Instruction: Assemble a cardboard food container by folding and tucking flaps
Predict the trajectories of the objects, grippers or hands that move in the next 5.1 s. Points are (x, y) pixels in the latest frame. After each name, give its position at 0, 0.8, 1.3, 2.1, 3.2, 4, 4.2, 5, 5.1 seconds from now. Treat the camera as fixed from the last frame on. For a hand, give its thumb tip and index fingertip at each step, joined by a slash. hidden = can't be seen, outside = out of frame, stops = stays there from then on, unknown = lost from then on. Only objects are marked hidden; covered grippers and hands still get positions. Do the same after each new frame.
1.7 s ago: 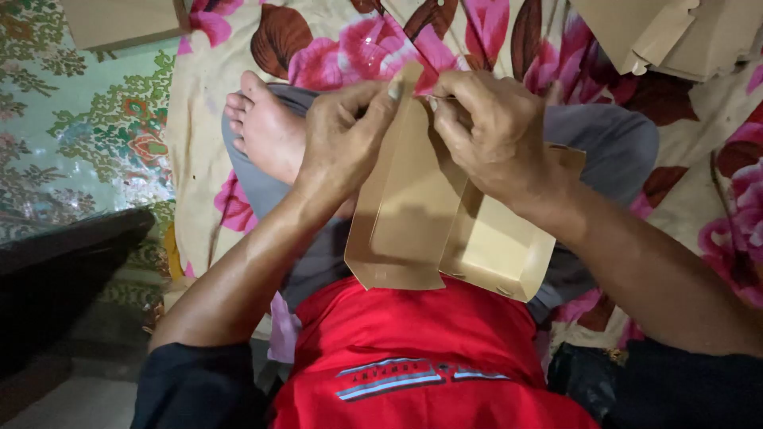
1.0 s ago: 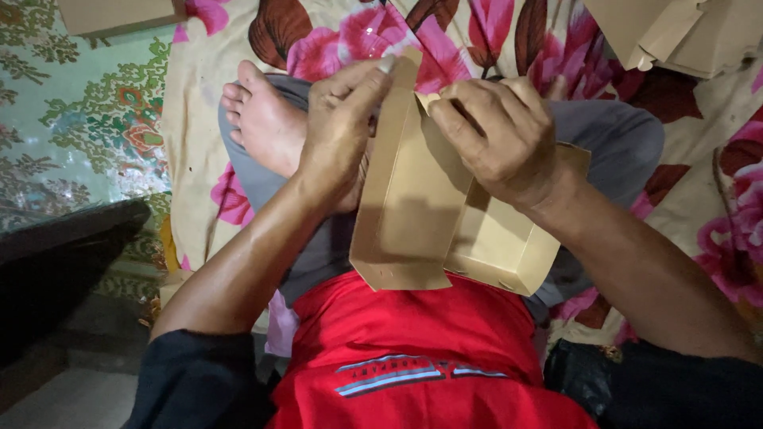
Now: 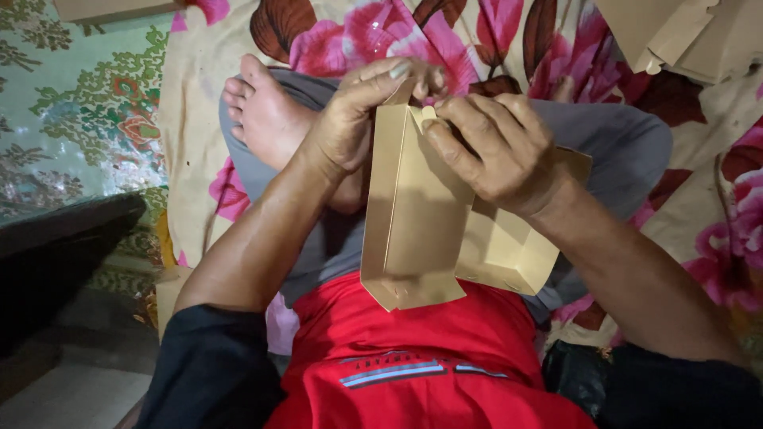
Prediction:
left hand: (405, 73)/(418, 93) (395, 83)/(412, 101) (411, 89)/(431, 91) (415, 93)/(433, 86) (417, 93)/(431, 98) (407, 90)/(407, 73) (394, 104)/(399, 99) (387, 110)/(394, 114) (381, 106)/(396, 101)
right hand: (428, 117)/(432, 123) (430, 122)/(435, 131) (440, 119)/(435, 122) (427, 136)/(431, 106) (426, 130)/(428, 117) (421, 129)/(419, 123) (422, 129)/(420, 123) (415, 126)/(423, 130) (416, 125)/(425, 134)

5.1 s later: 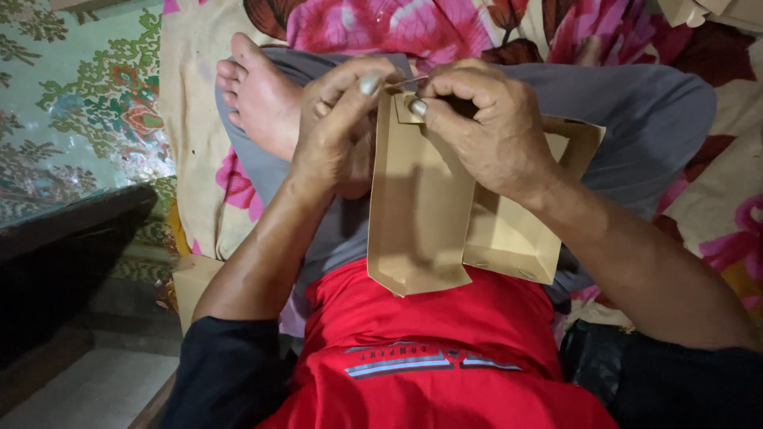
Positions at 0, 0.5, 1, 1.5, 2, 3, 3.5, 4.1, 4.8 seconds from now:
left hand: (374, 82)/(391, 75) (386, 76)/(392, 80) (385, 75)/(385, 89) (384, 75)/(386, 85) (387, 77)/(388, 93) (393, 89)/(394, 112) (389, 86)/(381, 117) (378, 83)/(392, 112) (371, 102)/(397, 103)
right hand: (415, 100)/(425, 110) (415, 101)/(418, 99) (411, 126)/(413, 100) (406, 120)/(409, 89) (403, 121)/(405, 96) (404, 114)/(412, 108) (392, 113)/(403, 118) (404, 103)/(403, 106) (410, 93)/(413, 101)

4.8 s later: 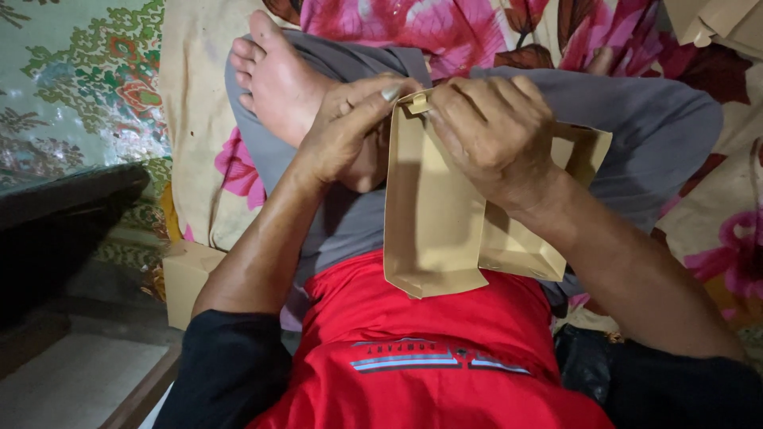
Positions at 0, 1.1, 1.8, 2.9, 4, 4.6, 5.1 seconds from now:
left hand: (395, 93)/(419, 97) (398, 85)/(415, 85) (393, 78)/(407, 97) (381, 85)/(386, 77) (385, 86)/(377, 103) (381, 95)/(380, 105) (377, 105)/(374, 107)
right hand: (437, 87)/(440, 95) (431, 90)/(429, 103) (433, 86)/(428, 101) (428, 92)/(425, 107) stops

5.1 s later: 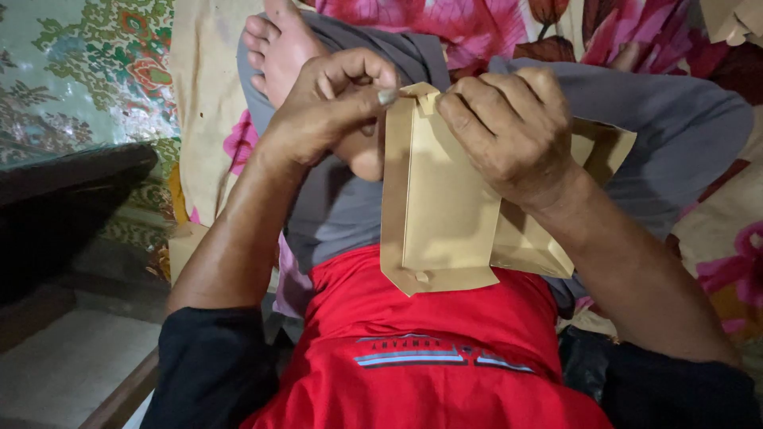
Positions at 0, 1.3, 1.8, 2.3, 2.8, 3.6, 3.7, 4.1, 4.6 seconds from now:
left hand: (393, 92)/(391, 94) (406, 91)/(413, 97) (418, 108)/(414, 101) (406, 99)/(413, 102) (399, 107)/(415, 101) (396, 97)/(408, 74) (393, 92)/(404, 87) (392, 108)/(403, 89) (400, 93)/(411, 80)
right hand: (460, 79)/(448, 97) (443, 99)/(454, 95) (438, 112)/(446, 92) (438, 120)/(442, 95) (440, 119)/(436, 96) (443, 110)/(439, 87) (447, 104)/(442, 85) (458, 100)/(446, 82) (471, 99)/(450, 93)

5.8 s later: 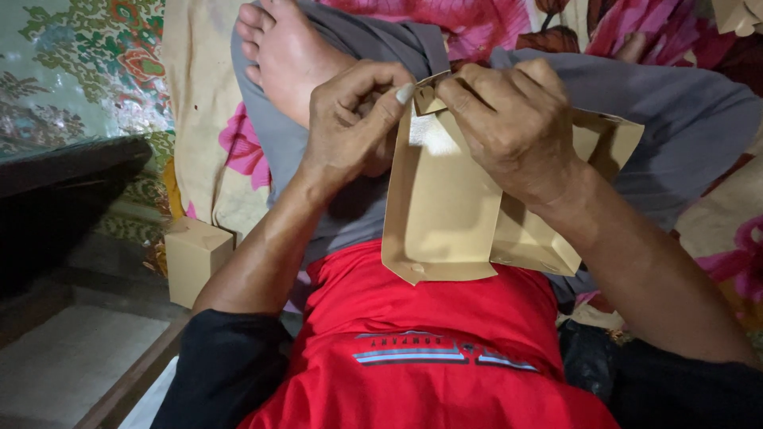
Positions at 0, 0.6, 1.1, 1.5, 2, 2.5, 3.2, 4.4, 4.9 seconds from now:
left hand: (406, 89)/(410, 91) (414, 91)/(417, 101) (412, 91)/(421, 91) (404, 89)/(416, 89) (408, 91)/(419, 92) (402, 85)/(421, 87) (403, 86)/(420, 95) (401, 90)/(428, 80) (413, 93)/(426, 87)
right hand: (454, 73)/(444, 82) (447, 80)/(440, 85) (441, 77)/(439, 87) (441, 88)/(436, 85) (432, 87)/(441, 85) (428, 89)/(434, 89) (438, 91)/(437, 90) (440, 77)/(440, 83) (446, 76)/(442, 86)

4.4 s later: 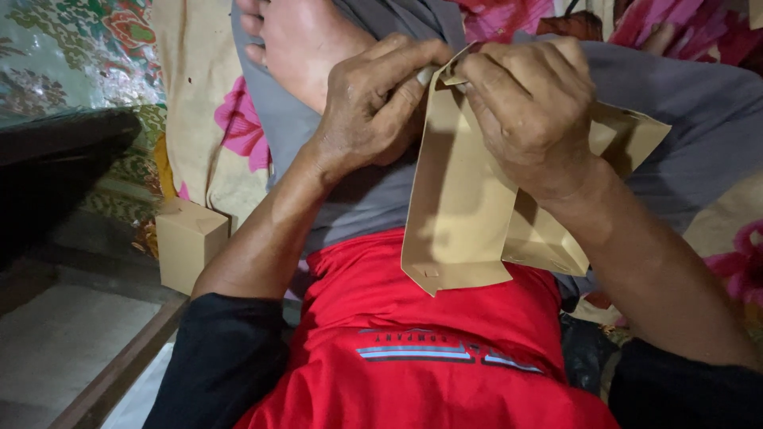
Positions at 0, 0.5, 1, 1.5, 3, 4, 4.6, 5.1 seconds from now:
brown cardboard clamshell food container: (516, 172) (516, 172) (511, 175) (509, 174) (542, 188) (617, 181) (578, 163) (550, 166)
left hand: (423, 71)/(453, 61) (440, 76)/(451, 69) (415, 74)/(432, 66) (409, 81)/(427, 76) (489, 61)/(504, 52) (502, 205)/(548, 136) (430, 142)/(461, 74) (487, 75)/(514, 55)
right hand: (465, 58)/(464, 65) (472, 57)/(466, 68) (482, 66)/(476, 47) (460, 83)/(455, 63) (515, 89)/(537, 49) (650, 41)/(633, 13) (712, 61)/(734, 30) (654, 225)/(706, 177)

